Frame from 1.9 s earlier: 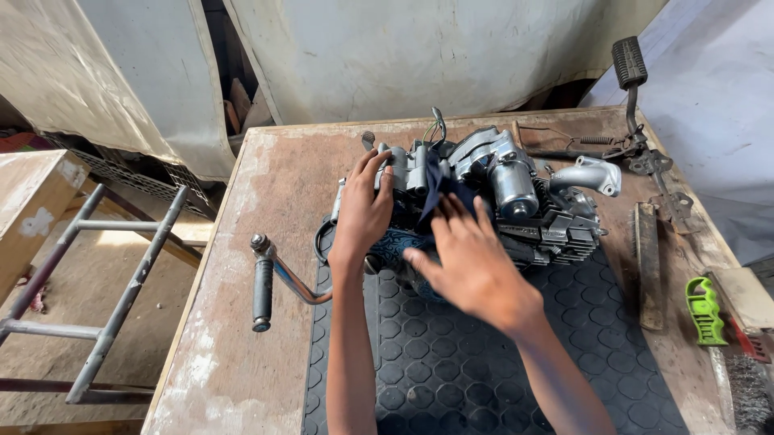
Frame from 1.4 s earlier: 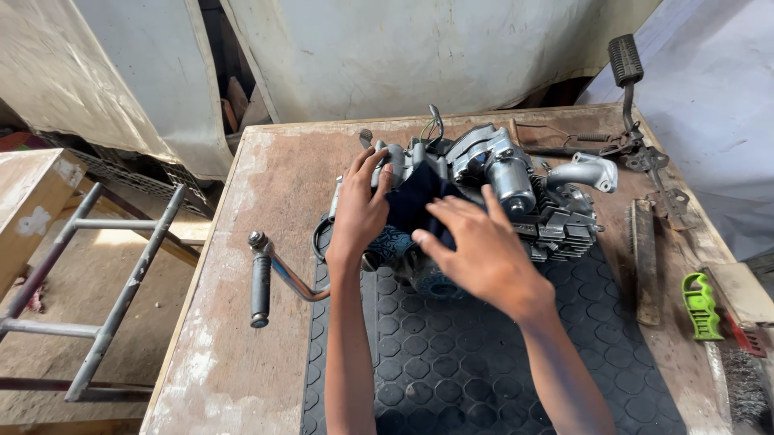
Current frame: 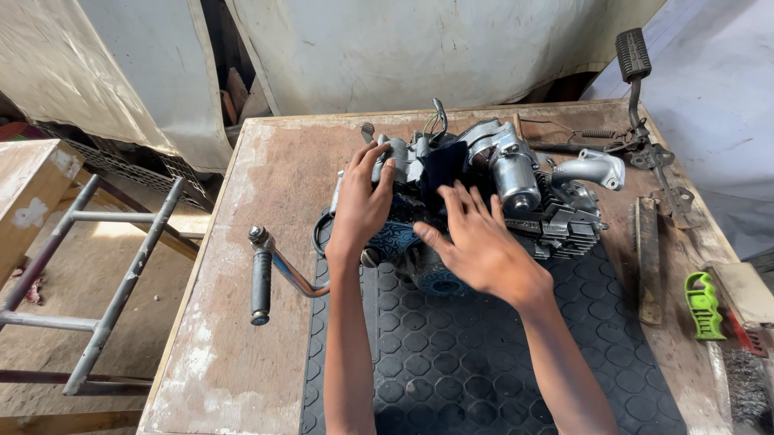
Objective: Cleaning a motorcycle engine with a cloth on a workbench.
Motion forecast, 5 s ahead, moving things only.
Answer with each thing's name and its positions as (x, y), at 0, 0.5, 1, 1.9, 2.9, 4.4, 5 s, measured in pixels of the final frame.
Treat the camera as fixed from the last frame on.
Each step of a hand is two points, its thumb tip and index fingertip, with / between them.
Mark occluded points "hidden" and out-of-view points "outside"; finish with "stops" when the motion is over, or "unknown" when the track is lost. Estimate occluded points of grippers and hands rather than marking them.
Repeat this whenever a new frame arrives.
dark blue cloth: (444, 168) (441, 169) (440, 176) (451, 180) (454, 179) (447, 187) (449, 185)
right hand: (419, 220)/(442, 193) (416, 222)/(441, 187) (421, 222)/(442, 193) (425, 208)/(465, 192) (429, 219)/(462, 194) (423, 211)/(463, 198) (421, 207)/(461, 185)

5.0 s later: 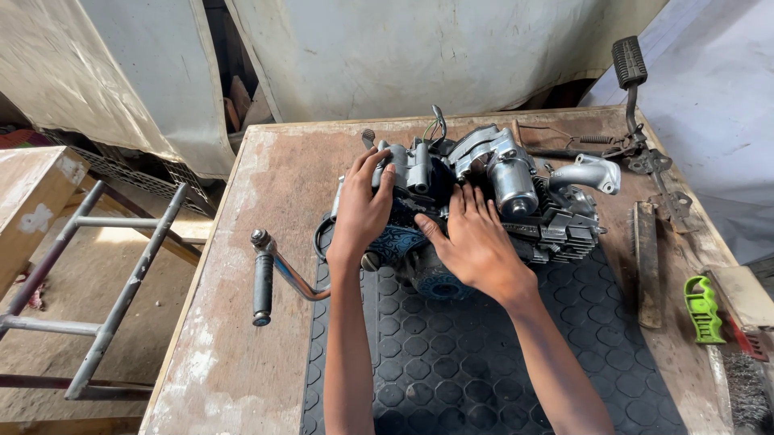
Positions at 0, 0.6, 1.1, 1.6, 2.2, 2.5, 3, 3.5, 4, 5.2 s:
dark blue cloth: (446, 190) (443, 199) (427, 213) (403, 204) (385, 206) (397, 201) (392, 192) (399, 179) (395, 181) (393, 175)
left hand: (391, 168)/(393, 150) (391, 169)/(392, 151) (392, 165)/(392, 149) (389, 193)/(379, 168) (346, 164)/(345, 150) (408, 186)/(387, 164) (411, 189)/(417, 166) (406, 179)/(395, 175) (419, 198)/(416, 174) (405, 178)/(403, 153)
right hand: (419, 211)/(458, 190) (407, 238)/(443, 202) (390, 275)/(410, 223) (395, 246)/(396, 201) (403, 242)/(403, 196) (409, 230)/(414, 179) (464, 187)/(480, 145) (454, 200)/(469, 155) (454, 202)/(468, 158) (453, 204)/(466, 165)

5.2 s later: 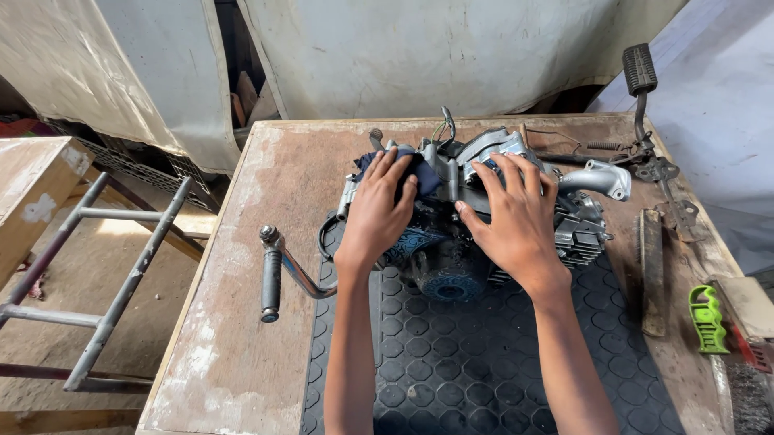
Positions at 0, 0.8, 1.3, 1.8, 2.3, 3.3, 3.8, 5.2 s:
left hand: (414, 177)/(411, 153) (398, 181)/(380, 163) (401, 179)/(387, 154) (406, 187)/(389, 165) (409, 196)/(393, 168) (422, 198)/(411, 171) (419, 210)/(418, 175) (419, 205)/(416, 184)
right hand: (459, 206)/(474, 166) (457, 204)/(471, 176) (459, 205)/(472, 176) (464, 201)/(465, 176) (499, 164)/(487, 162) stops

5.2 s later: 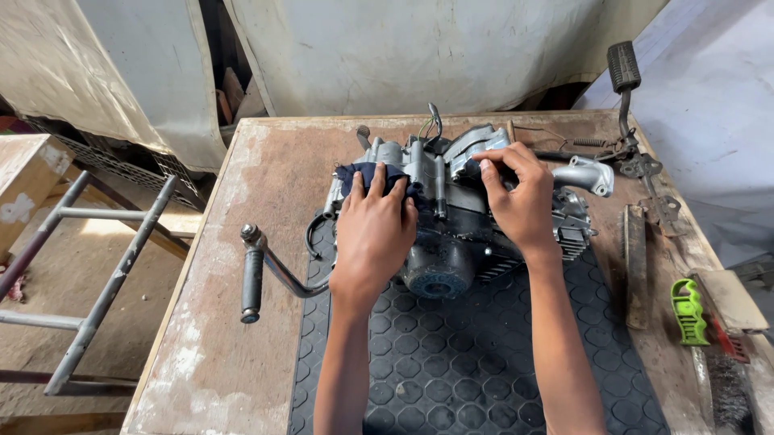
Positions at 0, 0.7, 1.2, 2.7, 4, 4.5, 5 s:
dark blue cloth: (379, 181) (386, 174) (386, 171) (385, 180) (384, 163) stops
left hand: (406, 204)/(403, 183) (401, 185)/(397, 155) (403, 179)/(396, 151) (402, 181)/(390, 158) (381, 174)/(374, 151) (373, 174)/(372, 147) (377, 172)/(380, 145)

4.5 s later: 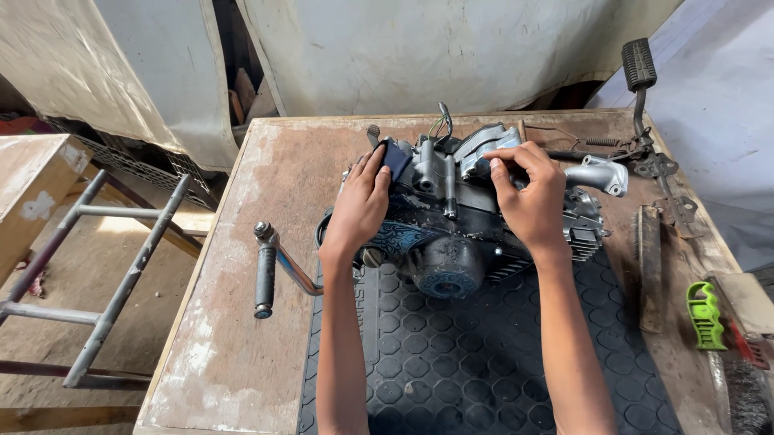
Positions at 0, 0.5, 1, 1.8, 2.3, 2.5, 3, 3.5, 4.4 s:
left hand: (384, 170)/(382, 145) (388, 169)/(390, 142) (387, 167)/(370, 153) (418, 187)/(404, 161) (393, 179)/(387, 157) (397, 168)/(389, 145) (400, 170)/(395, 145) (413, 185)/(415, 160) (426, 189)/(414, 166)

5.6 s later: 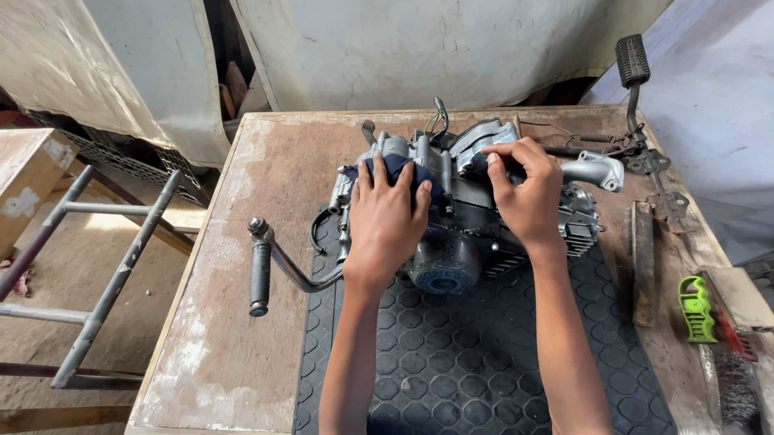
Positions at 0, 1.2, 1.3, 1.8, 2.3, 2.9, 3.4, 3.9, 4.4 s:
dark blue cloth: (391, 174) (391, 190) (391, 189) (396, 160) (397, 159) (395, 157) (395, 141) (384, 134) (381, 147)
left hand: (428, 186)/(409, 166) (420, 199)/(413, 180) (417, 198)/(414, 182) (403, 167)/(388, 147) (402, 168)/(390, 146) (407, 168)/(381, 147) (398, 150)/(389, 130) (398, 139)/(368, 131) (409, 161)/(400, 136)

